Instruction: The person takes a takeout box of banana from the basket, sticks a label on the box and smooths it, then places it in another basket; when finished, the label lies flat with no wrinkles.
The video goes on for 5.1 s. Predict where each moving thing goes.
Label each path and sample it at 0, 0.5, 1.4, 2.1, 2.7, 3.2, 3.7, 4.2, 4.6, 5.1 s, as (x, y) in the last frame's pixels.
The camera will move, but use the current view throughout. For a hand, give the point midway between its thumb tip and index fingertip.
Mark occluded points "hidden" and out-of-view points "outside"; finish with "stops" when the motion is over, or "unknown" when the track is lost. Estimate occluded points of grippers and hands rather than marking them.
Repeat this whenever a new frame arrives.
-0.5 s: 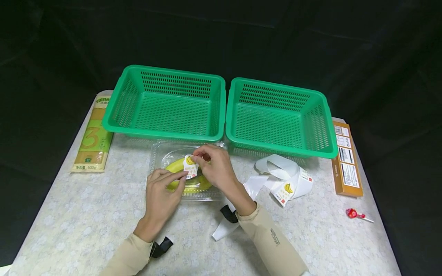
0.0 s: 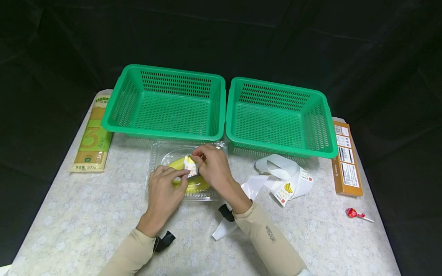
left hand: (197, 172) (198, 172) (195, 171) (197, 164) (197, 163) stops
right hand: (202, 156) (201, 156) (201, 153) (200, 157) (201, 166) (201, 175) (201, 188) (201, 191) (201, 191) (208, 185)

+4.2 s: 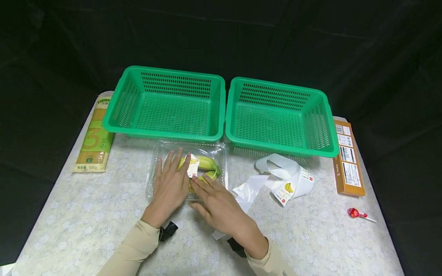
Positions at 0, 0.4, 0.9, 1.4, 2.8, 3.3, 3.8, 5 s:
left hand: (198, 162) (199, 162) (199, 161) (166, 154) (167, 162) (167, 165) stops
right hand: (201, 191) (201, 190) (208, 184) (234, 163) (231, 167) (233, 171) (234, 174) (238, 178)

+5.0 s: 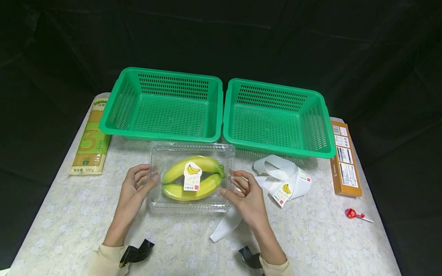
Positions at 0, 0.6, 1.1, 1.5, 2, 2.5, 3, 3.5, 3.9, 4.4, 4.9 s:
clear plastic box of bananas: (191, 177) (197, 175) (200, 168) (201, 163) (205, 151) (204, 145) (203, 143) (205, 138) (209, 135) (213, 132) (218, 129)
white banana label sticker: (192, 176) (198, 172) (202, 165) (201, 160) (207, 147) (206, 141) (207, 138) (209, 132) (213, 128) (216, 125) (222, 121)
left hand: (165, 168) (167, 166) (169, 162) (168, 157) (174, 150) (179, 152) (183, 152) (185, 149) (186, 145) (190, 143) (195, 140)
right hand: (236, 179) (242, 176) (247, 168) (250, 167) (254, 160) (250, 160) (246, 162) (249, 156) (253, 154) (256, 152) (261, 148)

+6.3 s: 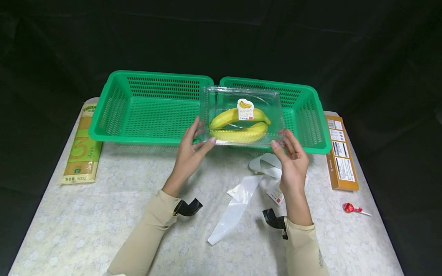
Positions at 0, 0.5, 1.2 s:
clear plastic box of bananas: (242, 117) (250, 113) (257, 116)
white banana label sticker: (246, 110) (254, 105) (261, 109)
left hand: (215, 127) (224, 121) (234, 124)
right hand: (286, 136) (292, 132) (296, 134)

